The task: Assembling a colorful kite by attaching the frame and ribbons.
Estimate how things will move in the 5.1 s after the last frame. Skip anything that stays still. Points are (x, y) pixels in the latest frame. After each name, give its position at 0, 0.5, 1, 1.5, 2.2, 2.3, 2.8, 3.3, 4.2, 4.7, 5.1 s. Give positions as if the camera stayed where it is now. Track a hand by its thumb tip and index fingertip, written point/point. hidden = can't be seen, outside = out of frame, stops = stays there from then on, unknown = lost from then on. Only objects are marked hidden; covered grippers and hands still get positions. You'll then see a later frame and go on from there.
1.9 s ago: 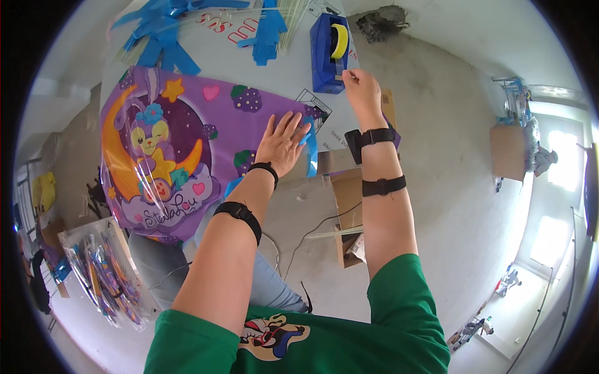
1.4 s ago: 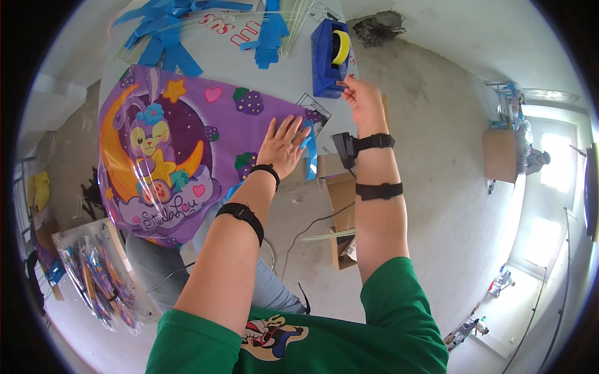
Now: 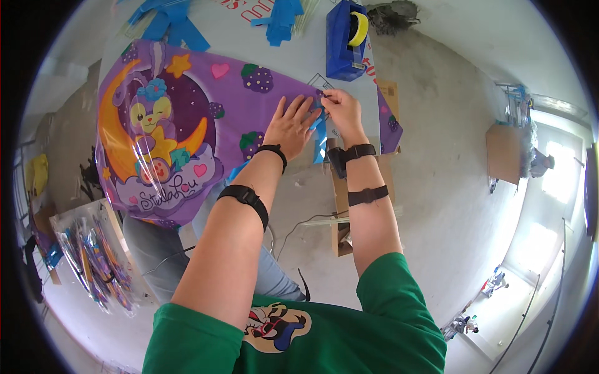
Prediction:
purple cartoon rabbit kite: (167, 131) (167, 131) (168, 131) (149, 148) (144, 163) (158, 158) (223, 169) (163, 306) (222, 151) (240, 136) (211, 155)
narrow blue ribbon: (320, 140) (320, 140) (321, 141) (286, 165) outside outside outside hidden hidden hidden hidden
narrow blue ribbon: (234, 174) (234, 174) (234, 174) (205, 192) (172, 216) (172, 223) (154, 242) (177, 290) (170, 198) (179, 187) (177, 186)
right hand: (323, 99)/(325, 95) (320, 101)/(328, 97) (317, 100)/(334, 97) (315, 105)/(334, 99) (235, 147)/(235, 119) (257, 142)/(261, 115) (310, 138)/(322, 115) (132, 295)/(125, 295) (158, 182)/(142, 168) (179, 170)/(159, 156) (139, 185)/(124, 177)

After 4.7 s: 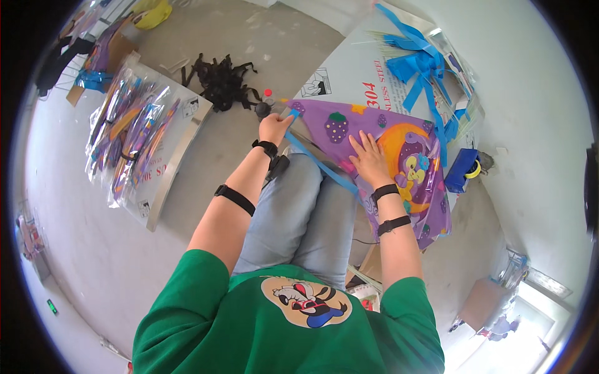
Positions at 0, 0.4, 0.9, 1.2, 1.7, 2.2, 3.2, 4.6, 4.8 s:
narrow blue ribbon: (316, 162) (315, 160) (302, 145) (297, 141) (294, 140) (293, 140) (287, 154) (299, 154) (300, 153)
left hand: (292, 118)/(282, 126) (293, 117)/(281, 124) (295, 116)/(283, 122) (294, 115)/(283, 122) (289, 120)/(296, 108) (288, 122)/(295, 108) (272, 120)/(281, 106) (278, 119)/(285, 105) (279, 120)/(286, 106)
right hand: (352, 157)/(351, 137) (326, 137)/(325, 120) (309, 133)/(305, 119) (305, 131)/(300, 116) (302, 130)/(301, 115) (302, 131)/(301, 114) (446, 180)/(447, 178) (444, 199)/(443, 197) (434, 171)/(433, 168)

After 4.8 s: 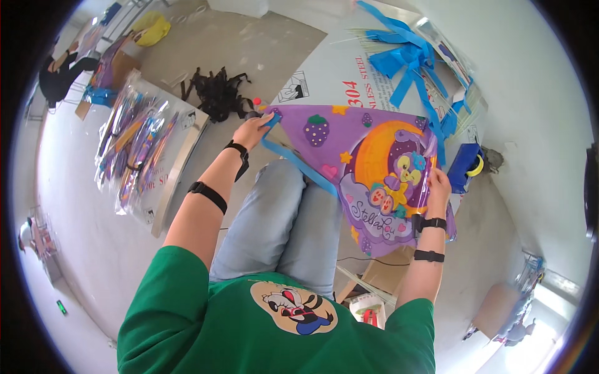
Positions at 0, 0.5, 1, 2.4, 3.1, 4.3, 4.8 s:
purple cartoon rabbit kite: (395, 181) (385, 168) (375, 164) (382, 160) (397, 178) (377, 138) (381, 138)
narrow blue ribbon: (295, 161) (289, 161) (289, 161) (291, 159) (296, 157) (268, 101) (268, 101)
left hand: (267, 128)/(273, 114) (273, 131)/(279, 117) (277, 132)/(282, 119) (277, 131)/(282, 118) (274, 130)/(279, 115) (298, 97)/(302, 82) (309, 132)/(319, 107)
right hand: (432, 172)/(431, 169) (304, 116)/(300, 105) (286, 109)/(279, 103) (291, 114)/(292, 94) (324, 125)/(332, 115) (397, 176)/(417, 175) (429, 128)/(449, 123)

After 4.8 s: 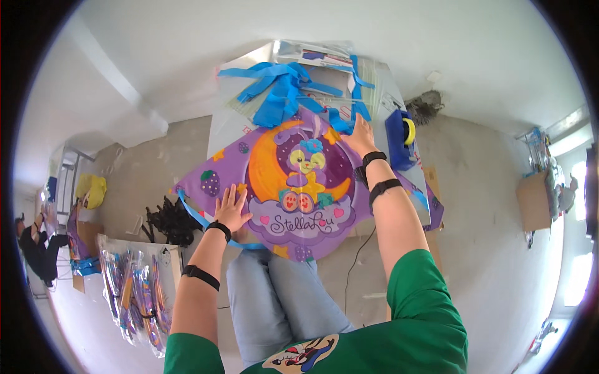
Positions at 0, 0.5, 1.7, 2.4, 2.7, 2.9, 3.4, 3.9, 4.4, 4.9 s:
purple cartoon rabbit kite: (302, 182) (296, 179) (304, 189) (301, 188) (301, 189) (302, 190) (302, 192) stops
long wide blue ribbon: (341, 122) (326, 95) (329, 122) (325, 120) (342, 116) (343, 115) (340, 116) (334, 168) (322, 290) (237, 280)
long wide blue ribbon: (345, 125) (336, 96) (339, 128) (335, 126) (350, 119) (350, 119) (353, 121) (338, 180) (326, 299) (278, 266)
right hand: (343, 134)/(357, 115) (344, 99)/(346, 92) (354, 124)/(353, 117) (355, 131)/(357, 130) (360, 130)/(362, 132) (362, 127)/(362, 131) (368, 121)/(368, 126) (343, 192)/(344, 203) (332, 305)/(328, 311) (354, 212)/(355, 212)

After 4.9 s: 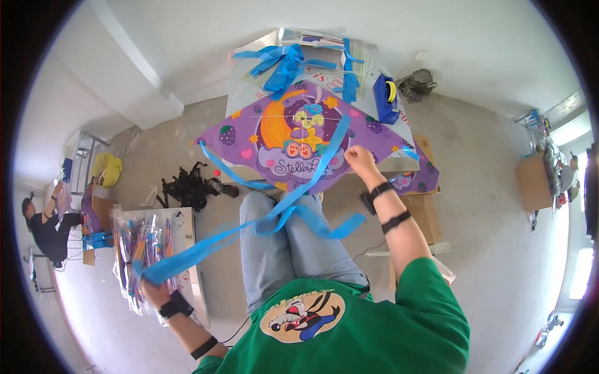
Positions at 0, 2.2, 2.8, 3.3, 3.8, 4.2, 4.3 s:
long wide blue ribbon: (243, 231) (258, 200) (205, 226) (185, 245) (216, 259) (254, 260) (254, 259)
long wide blue ribbon: (281, 215) (274, 199) (375, 186) (439, 210) (437, 187) (407, 209) (407, 208)
left hand: (146, 277)/(145, 272) (288, 211)/(284, 205) (137, 234)/(146, 227) (78, 325)/(70, 324) (165, 238)/(168, 234) (325, 237)/(336, 219) (325, 237)/(337, 219)
right hand: (343, 153)/(344, 154) (296, 209)/(290, 200) (463, 168)/(462, 170) (556, 235)/(560, 236) (437, 181)/(441, 176) (326, 207)/(340, 203) (326, 207)/(340, 203)

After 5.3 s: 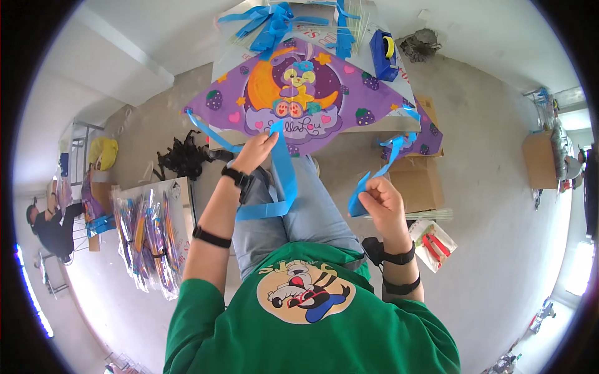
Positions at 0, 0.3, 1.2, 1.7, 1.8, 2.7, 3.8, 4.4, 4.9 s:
purple cartoon rabbit kite: (294, 97) (293, 98) (292, 81) stops
long wide blue ribbon: (286, 187) (288, 184) (269, 146) (233, 174) (232, 174) (237, 170) (241, 176) stops
long wide blue ribbon: (386, 166) (389, 165) (361, 149) (308, 141) (306, 141) (355, 151) stops
left hand: (276, 137)/(275, 145) (284, 133)/(276, 133) (286, 97)/(284, 95) (293, 151)/(296, 141) (293, 152)/(296, 141) (298, 151)/(303, 140) (293, 131)/(297, 142) (300, 135)/(295, 150) (302, 135)/(298, 151)
right hand: (358, 196)/(363, 195) (368, 202)/(369, 196) (354, 183)/(353, 177) (311, 140)/(317, 138) (309, 142)/(316, 140) (312, 144)/(311, 134) stops

